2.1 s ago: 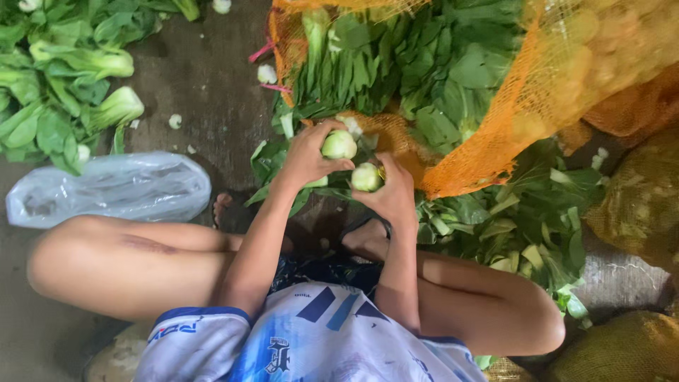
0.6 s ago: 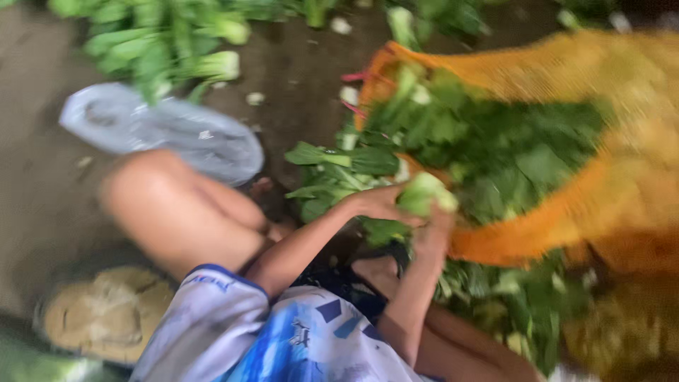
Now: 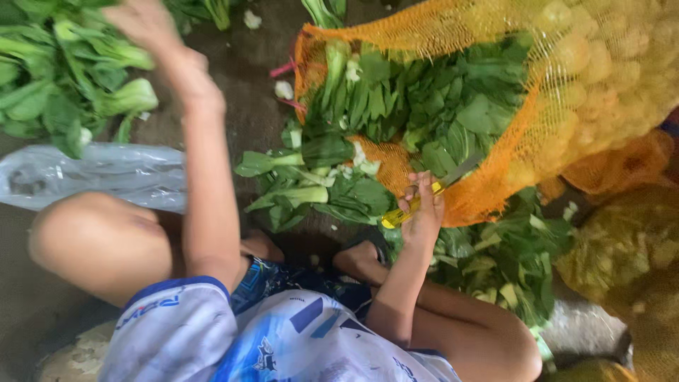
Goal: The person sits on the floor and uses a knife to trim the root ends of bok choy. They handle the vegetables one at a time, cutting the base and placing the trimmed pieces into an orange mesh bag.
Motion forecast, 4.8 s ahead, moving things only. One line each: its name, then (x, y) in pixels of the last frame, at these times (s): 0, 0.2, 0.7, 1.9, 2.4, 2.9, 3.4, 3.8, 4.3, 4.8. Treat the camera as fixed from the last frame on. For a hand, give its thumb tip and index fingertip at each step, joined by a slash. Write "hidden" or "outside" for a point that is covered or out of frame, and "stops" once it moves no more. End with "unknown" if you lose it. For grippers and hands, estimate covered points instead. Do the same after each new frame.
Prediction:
yellow-handled knife: (433, 190) (406, 193) (405, 156) (404, 175) (388, 187) (389, 172) (343, 177) (332, 179) (342, 183) (395, 158)
large bok choy head: hidden hidden hidden (283, 146) (278, 130) (315, 140) (307, 155) (308, 157) (315, 166) (316, 182)
large bok choy head: hidden hidden hidden (265, 113) (248, 118) stops
left hand: (130, 32)/(101, 6) (375, 80)/(325, 55) (390, 75)/(373, 65) (248, 150)/(232, 104) (298, 161)/(291, 124) (334, 168)/(319, 116) (329, 189)/(308, 134) (330, 189)/(309, 138) (334, 197)/(313, 148) (327, 211)/(317, 165)
right hand: (428, 178)/(424, 176) (416, 170)/(416, 165) (408, 131)/(404, 136) (390, 173)/(394, 167) (383, 183)/(383, 168) (378, 172)/(376, 156) (360, 164)/(363, 182) (349, 166)/(355, 184) (359, 172)/(364, 188) (403, 152)/(396, 173)

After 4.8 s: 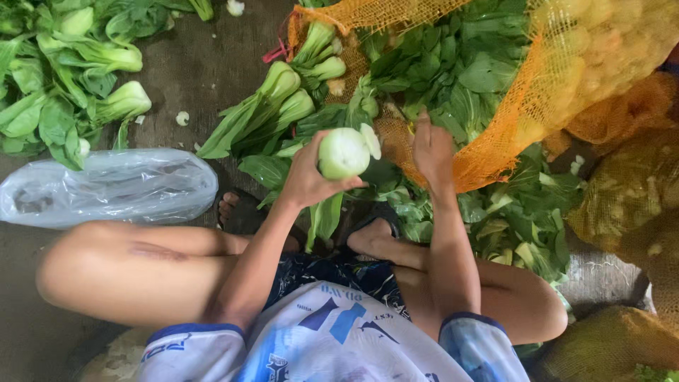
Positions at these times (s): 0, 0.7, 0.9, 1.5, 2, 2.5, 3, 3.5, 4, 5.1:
yellow-handled knife: (414, 125) (467, 111) (452, 104) (357, 124) (338, 147) (345, 146) (408, 111) (380, 97) (444, 62) (461, 107)
large bok choy head: (343, 155) (410, 155) (398, 158) (350, 145) (341, 169) (346, 167) (373, 163) (359, 163) (398, 131) hidden
large bok choy head: (258, 103) (258, 103) (272, 81) (310, 99) (320, 124) (320, 131) (312, 120) (330, 119) (389, 84) hidden
left hand: (357, 184)/(339, 139) (328, 118)/(299, 102) (305, 72)/(252, 36) (330, 130)/(300, 78) (341, 156)/(304, 105) (340, 156)/(304, 108) (324, 133)/(305, 98) (336, 100)/(325, 98) (334, 101)/(307, 56) outside
right hand: (422, 118)/(415, 140) (457, 142)/(449, 110) (458, 142)/(432, 112) (340, 165)/(359, 124) (339, 185)/(346, 144) (342, 183)/(349, 140) (389, 157)/(378, 122) (381, 131)/(363, 109) (419, 90)/(421, 76) (445, 111)/(440, 108)

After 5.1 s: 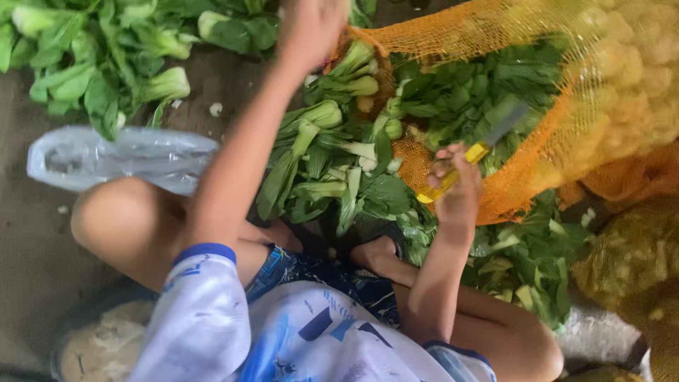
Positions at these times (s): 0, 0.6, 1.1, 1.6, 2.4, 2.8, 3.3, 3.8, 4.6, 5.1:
yellow-handled knife: (475, 153) (453, 169) (394, 176) (379, 180) (403, 166) (436, 143) (420, 158) (425, 141) (407, 131) (375, 173)
bok choy head: (313, 117) (331, 135) (366, 149) (370, 159) (379, 192) (401, 183) (356, 187) hidden hidden hidden
bok choy head: (350, 62) (350, 62) (350, 62) (350, 62) (350, 62) (350, 62) (350, 62) (350, 62) (354, 101) (355, 153)
left hand: (349, 16)/(329, 18) (339, 154)/(312, 115) (378, 179)/(356, 122) (369, 181)/(359, 142) (367, 161)/(374, 155) (361, 141)/(359, 148) (357, 151)/(365, 161) outside (364, 117)/(355, 81) (370, 183)/(360, 147)
right hand: (460, 154)/(455, 150) (440, 169)/(432, 166) (409, 166)/(401, 174) (398, 170)/(395, 185) (386, 182)/(391, 167) (425, 156)/(416, 149) (403, 152)/(399, 156) (415, 137)/(407, 139) (398, 128)/(399, 135) (394, 161)/(386, 177)

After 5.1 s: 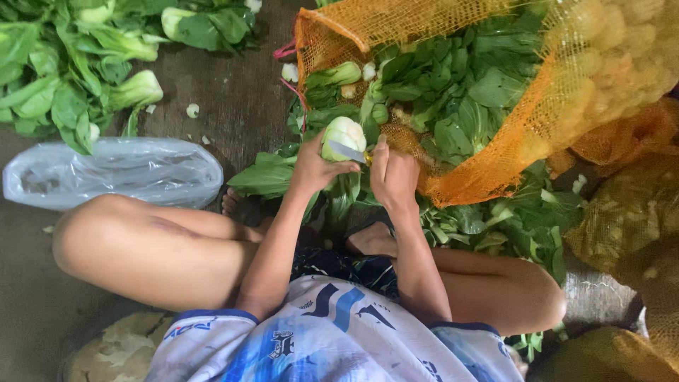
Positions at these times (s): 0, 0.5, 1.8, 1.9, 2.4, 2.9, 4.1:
yellow-handled knife: (364, 157) (366, 166) (437, 147) (472, 143) (492, 150) (479, 157) (383, 174)
bok choy head: (343, 139) (344, 148) (384, 173) (415, 170) (429, 169) (442, 164) (378, 185)
slender bok choy head: (371, 106) (371, 106) (371, 106) (371, 106) (382, 114) (378, 105) (366, 159)
left hand: (360, 168)/(347, 132) (364, 177)/(346, 139) (354, 147)/(351, 150) (351, 136)/(347, 141) (393, 126)/(393, 97) (377, 130)/(380, 89) (374, 192)/(371, 157)
right hand: (382, 143)/(376, 160) (386, 152)/(378, 164) (405, 157)/(411, 136) (441, 162)/(443, 134) (472, 167)/(464, 138) (427, 175)/(454, 150) (373, 200)/(390, 164)

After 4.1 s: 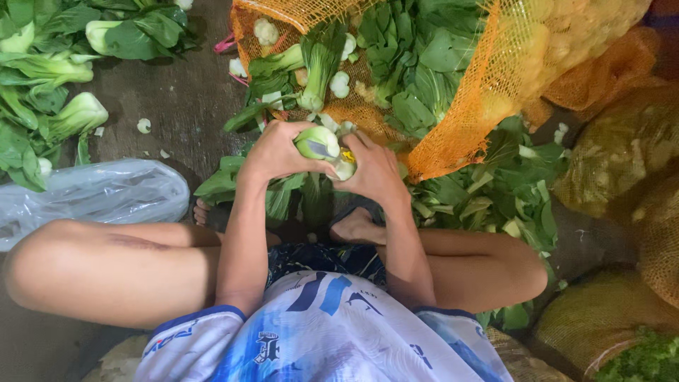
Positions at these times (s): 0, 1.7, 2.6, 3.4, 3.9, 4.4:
yellow-handled knife: (342, 155) (386, 117) (368, 119) (331, 124) (354, 146) (326, 145)
bok choy head: (343, 167) (352, 151) (346, 159) (311, 157) (338, 160) (322, 166)
slender bok choy head: (316, 143) (325, 145) (325, 158) (289, 142) (329, 137) hidden
bok choy head: (319, 69) (319, 69) (299, 141) (292, 119) (311, 126) (305, 114)
left hand: (330, 176)/(323, 140) (301, 121)/(286, 89) (281, 140)/(289, 84) (290, 106)/(269, 55) (307, 146)/(290, 116) (320, 150)/(301, 116)
right hand: (336, 183)/(346, 144) (349, 148)/(361, 111) (338, 159)/(344, 123) (302, 156)/(298, 127) (329, 184)/(345, 138) (316, 181)/(325, 138)

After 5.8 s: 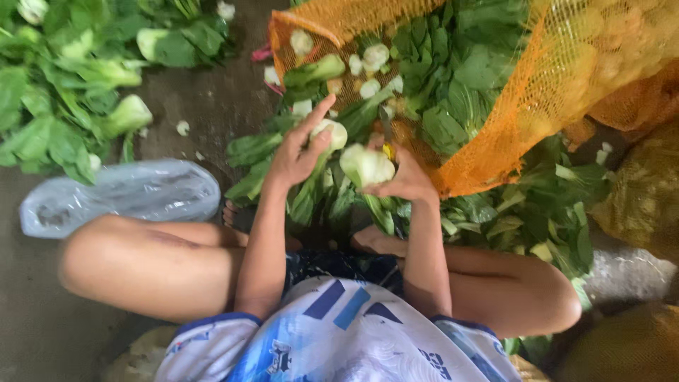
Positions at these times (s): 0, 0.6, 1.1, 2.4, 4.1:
yellow-handled knife: (387, 146) (354, 144) (350, 133) (401, 94) (384, 157)
bok choy head: (373, 169) (344, 162) (340, 151) (375, 127) hidden
bok choy head: (328, 136) (333, 121) (329, 111) (336, 115) hidden
left hand: (329, 136)/(329, 104) (351, 148)/(328, 100) (349, 136)/(325, 93) (349, 114)/(344, 98) outside
right hand: (366, 191)/(370, 150) (340, 179)/(348, 140) (334, 167)/(346, 128) (375, 106)/(383, 89) (379, 153)/(366, 158)

